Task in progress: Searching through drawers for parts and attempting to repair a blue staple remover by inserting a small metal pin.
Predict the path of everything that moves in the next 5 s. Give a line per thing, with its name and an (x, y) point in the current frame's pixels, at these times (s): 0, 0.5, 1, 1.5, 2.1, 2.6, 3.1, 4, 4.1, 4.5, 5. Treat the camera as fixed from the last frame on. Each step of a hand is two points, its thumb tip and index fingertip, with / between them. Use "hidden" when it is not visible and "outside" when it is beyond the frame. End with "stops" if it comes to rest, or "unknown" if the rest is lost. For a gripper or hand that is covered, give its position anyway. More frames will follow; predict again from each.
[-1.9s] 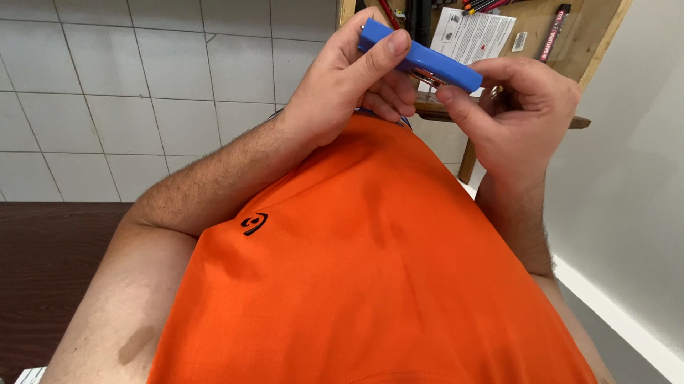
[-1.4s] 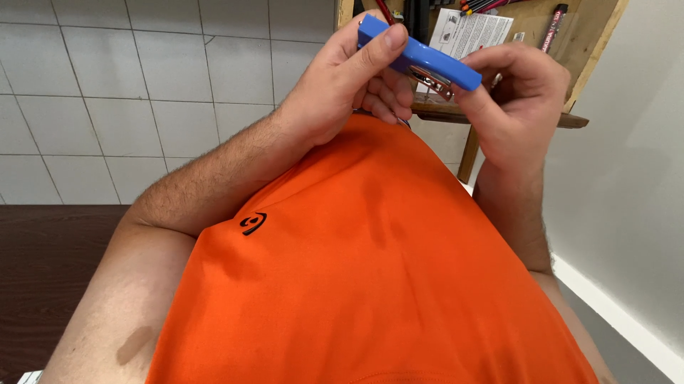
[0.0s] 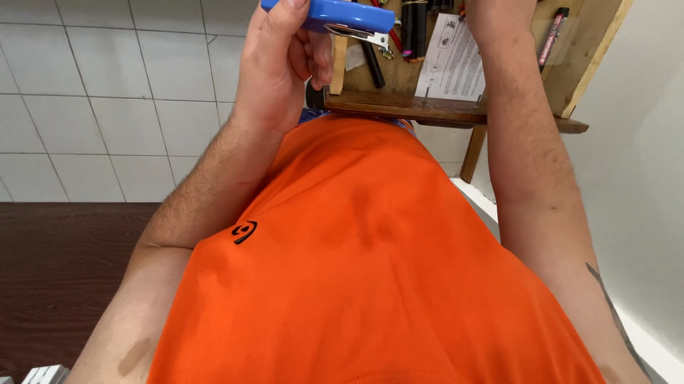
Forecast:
blue plier stapler: (329, 19) (351, 18) (374, 23) (379, 26) (373, 22) (367, 21) (367, 22) (376, 25) stops
metal spring pusher rod: hidden hidden (465, 29) (470, 34) (500, 46) (472, 58) (477, 25) (468, 38) stops
left hand: outside/(327, 25) outside/(333, 21) (347, 9)/(352, 17) (349, 10)/(356, 20) (338, 7)/(350, 26) (335, 7)/(347, 30) (331, 7)/(351, 27) (336, 14)/(363, 27) (336, 15)/(363, 28) (332, 15)/(360, 27) (333, 15)/(357, 34)
right hand: outside (439, 30)/(438, 16) (426, 33)/(422, 19) (426, 51)/(435, 16) (542, 6)/(502, 3) (508, 20)/(499, 23) (509, 12)/(517, 6) (491, 23)/(496, 20) (490, 23)/(496, 20) (510, 33)/(495, 15) (502, 45)/(499, 48)

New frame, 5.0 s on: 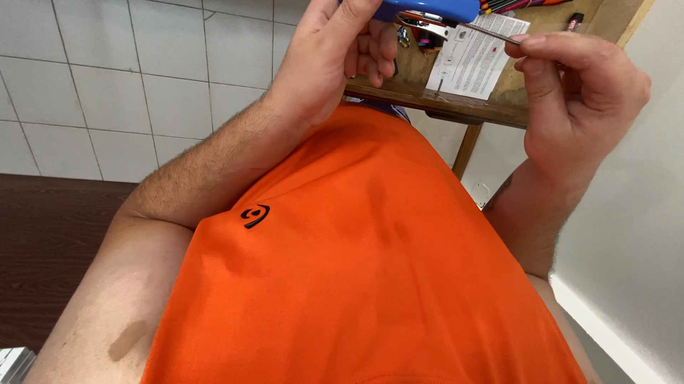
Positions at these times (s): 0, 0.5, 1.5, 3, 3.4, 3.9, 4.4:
blue plier stapler: (411, 9) (405, 8) (412, 7) (413, 10) (419, 16) (421, 29) (414, 30)
metal spring pusher rod: (500, 37) (508, 38) (514, 37) (485, 31) (477, 41) (459, 48) (450, 59)
left hand: outside/(388, 17) outside/(390, 17) outside/(393, 13) outside/(395, 7) outside/(395, 23) (399, 10)/(403, 24) (397, 6)/(401, 31)
right hand: (533, 44)/(530, 46) (560, 36)/(558, 37) (576, 20)/(555, 46) (534, 42)/(535, 20) (509, 41)/(517, 51) (476, 47)/(486, 62) (478, 48)/(469, 62)

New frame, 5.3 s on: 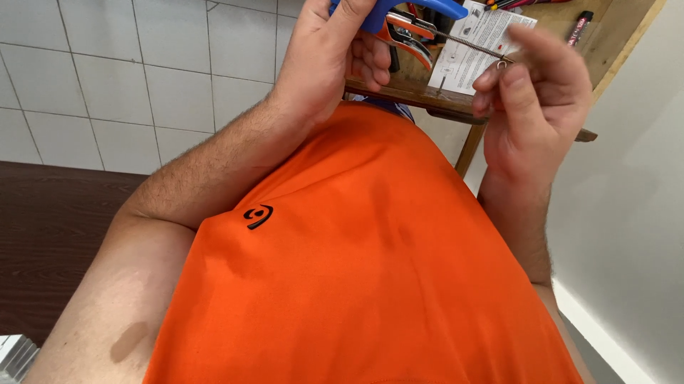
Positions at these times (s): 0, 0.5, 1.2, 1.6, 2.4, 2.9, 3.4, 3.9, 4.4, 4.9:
blue plier stapler: (398, 13) (406, 28) (417, 41) (426, 44) (433, 51) (431, 38) (412, 21) (436, 21) (436, 16) outside
metal spring pusher rod: (466, 44) (452, 57) (453, 71) (457, 68) (467, 67) (478, 58) (575, 44) (448, 137) (471, 121) (518, 92)
left hand: outside/(382, 11) (382, 8)/(388, 16) (395, 18)/(402, 32) (408, 29)/(413, 54) (413, 55)/(397, 60) (404, 41)/(401, 47) (389, 29)/(388, 40) (443, 42)/(421, 17) (423, 28)/(417, 11) outside
right hand: (515, 63)/(511, 42) (487, 73)/(496, 73) (486, 96)/(485, 86) (482, 77)/(486, 84) (501, 68)/(495, 84) (523, 52)/(520, 73) (641, 39)/(611, 48) (467, 52)/(452, 34) (496, 27)/(480, 41) (519, 28)/(513, 32)

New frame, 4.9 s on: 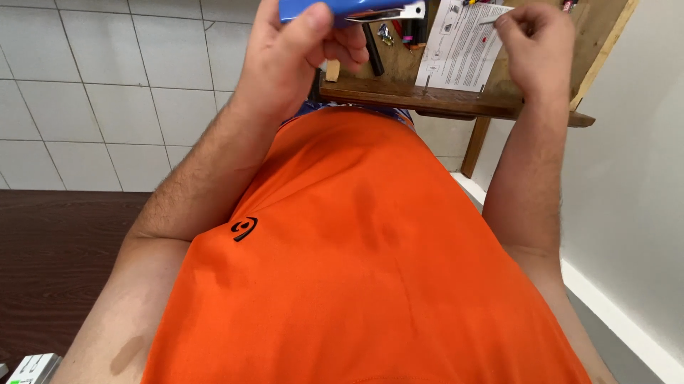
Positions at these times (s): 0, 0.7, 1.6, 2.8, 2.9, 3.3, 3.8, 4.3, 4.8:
blue plier stapler: (351, 9) (380, 16) (399, 27) (383, 29) (390, 36) (396, 24) (404, 35) (407, 36) (412, 20)
metal spring pusher rod: (493, 88) (563, 38) (517, 31) (499, 43) (487, 50) (473, 31) (457, 49) hidden hidden
small strip of staples: (488, 21) (472, 51) stops
left hand: (323, 11)/(347, 6) (349, 21)/(365, 6) (367, 28)/(378, 19) (358, 31)/(366, 27) (366, 38)/(372, 36) (364, 25)/(375, 19) (376, 37)/(379, 36) (383, 41)/(383, 36) (379, 30)/(381, 25)
right hand: (502, 20)/(496, 24) outside (585, 7)/outside (533, 39)/(518, 41) (513, 43)/(500, 45) (512, 44)/(524, 23) (475, 39)/(486, 54) (465, 35)/(477, 49) (469, 27)/(469, 19)

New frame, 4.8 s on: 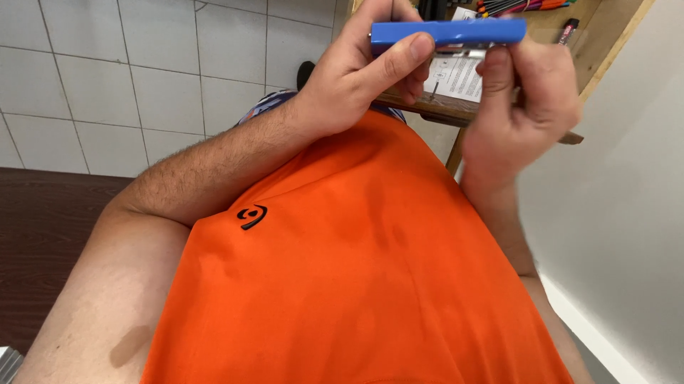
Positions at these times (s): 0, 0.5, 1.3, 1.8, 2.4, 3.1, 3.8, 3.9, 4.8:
blue plier stapler: (447, 35) (443, 24) (444, 57) (435, 56) (435, 55) (427, 73) (429, 63) (430, 63) (435, 60)
left hand: (419, 42)/(415, 36) (412, 31)/(414, 29) (422, 61)/(416, 54) (418, 66)/(399, 61) (434, 72)/(408, 55) (443, 79)/(432, 54) (454, 101)/(442, 50) (455, 102)/(443, 48) (450, 96)/(446, 40)
right hand: (498, 47)/(498, 40) (486, 53)/(502, 13) (499, 73)/(497, 60) (487, 54)/(492, 58) (478, 57)/(485, 58) (436, 62)/(437, 57) (417, 75)/(402, 75) (418, 76)/(405, 79) (425, 82)/(416, 91)

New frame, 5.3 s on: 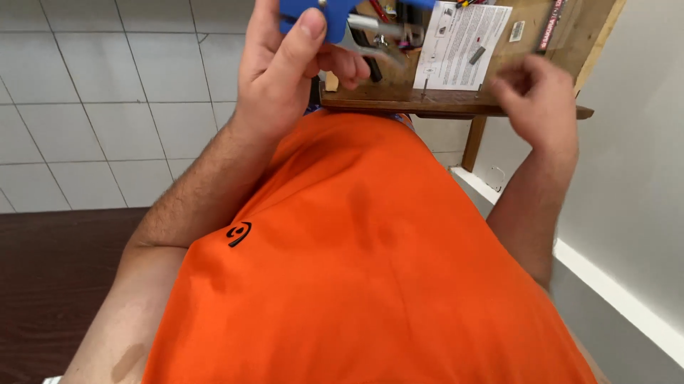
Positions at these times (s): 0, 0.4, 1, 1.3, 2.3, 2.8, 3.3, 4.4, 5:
blue plier stapler: (344, 15) (360, 16) outside outside outside outside outside hidden hidden
metal spring pusher rod: (390, 30) (401, 32) (439, 5) outside hidden hidden hidden hidden hidden
wooden drawer: (462, 45) (462, 45) outside outside outside stops
left hand: (314, 20)/outside (332, 28)/outside outside outside outside outside outside unknown
right hand: (502, 79)/(499, 77) (441, 138)/(450, 128) (485, 61)/(512, 59) outside outside outside outside unknown

